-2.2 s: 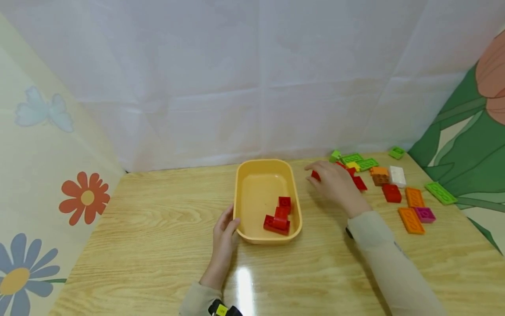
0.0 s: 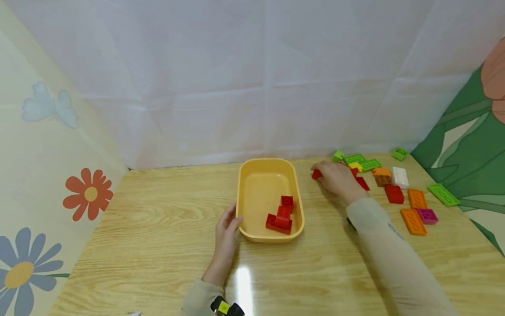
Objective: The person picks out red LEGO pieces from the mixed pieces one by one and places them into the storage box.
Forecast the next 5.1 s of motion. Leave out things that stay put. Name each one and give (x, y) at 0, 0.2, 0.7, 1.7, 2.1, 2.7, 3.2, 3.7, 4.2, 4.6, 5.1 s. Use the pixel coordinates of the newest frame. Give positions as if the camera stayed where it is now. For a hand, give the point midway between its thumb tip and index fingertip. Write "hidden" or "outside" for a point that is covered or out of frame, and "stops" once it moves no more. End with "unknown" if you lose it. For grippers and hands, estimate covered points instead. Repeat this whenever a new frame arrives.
long red LEGO brick: (318, 174) (317, 174) (311, 176) (311, 175) (302, 177) (281, 190) (267, 203) (260, 215) (258, 224) stops
right hand: (326, 174) (323, 174) (316, 177) (320, 175) (310, 178) (290, 192) (276, 203) (268, 215) (267, 224) stops

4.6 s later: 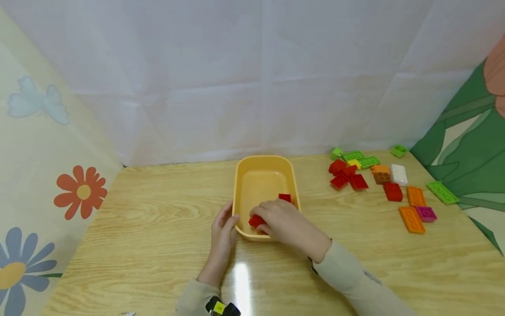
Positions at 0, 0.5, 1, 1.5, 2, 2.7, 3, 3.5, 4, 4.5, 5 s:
right hand: (265, 223) (264, 224) (264, 225) (264, 223) (263, 219) (280, 200) (287, 194) (307, 180) (329, 173) (344, 172) (351, 176)

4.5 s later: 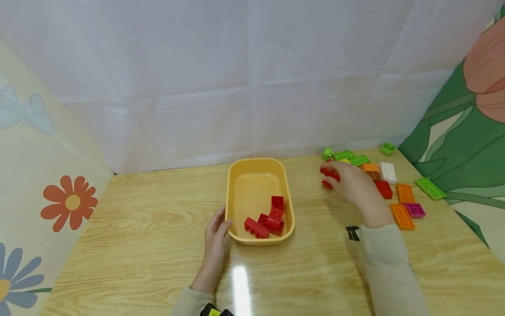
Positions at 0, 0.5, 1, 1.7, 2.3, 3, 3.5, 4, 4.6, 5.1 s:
red LEGO brick: (328, 183) (328, 183) (328, 183) (329, 182) (329, 183) (327, 185) (327, 186) (326, 183) (318, 178) (305, 179)
right hand: (335, 172) (342, 176) (338, 180) (335, 182) (336, 184) (333, 185) (333, 187) (332, 183) (324, 177) (309, 179)

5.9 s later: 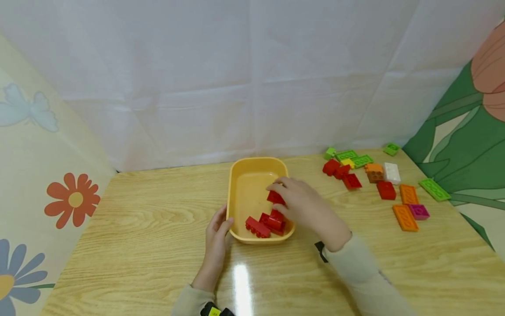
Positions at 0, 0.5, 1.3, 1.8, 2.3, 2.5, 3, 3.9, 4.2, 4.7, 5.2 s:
red LEGO brick: (276, 197) (262, 212) (248, 226) (246, 228) stops
right hand: (281, 200) (267, 215) (254, 227) (253, 229) (252, 229) (251, 229) (252, 230) (268, 211) (277, 203) (299, 187) (315, 180)

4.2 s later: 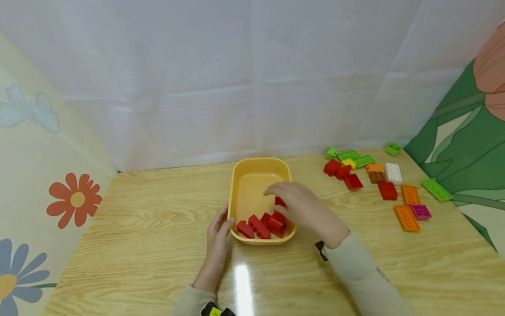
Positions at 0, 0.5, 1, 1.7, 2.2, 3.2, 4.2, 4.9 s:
right hand: (279, 203) (300, 187) (316, 180) (344, 171) (367, 169) (393, 181) (395, 187) (394, 188)

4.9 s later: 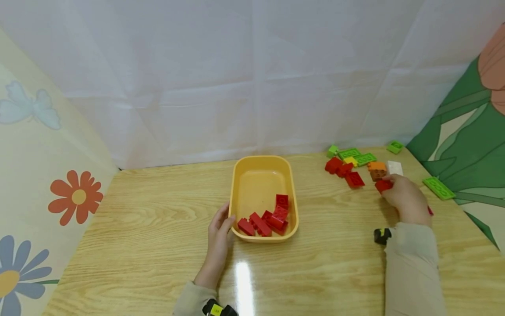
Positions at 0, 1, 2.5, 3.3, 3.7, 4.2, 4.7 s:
wide red LEGO brick: (383, 185) (376, 170) (325, 164) (298, 170) (285, 177) (278, 186) (275, 189)
right hand: (396, 186) (386, 169) (334, 162) (306, 170) (294, 177) (287, 186) (283, 192)

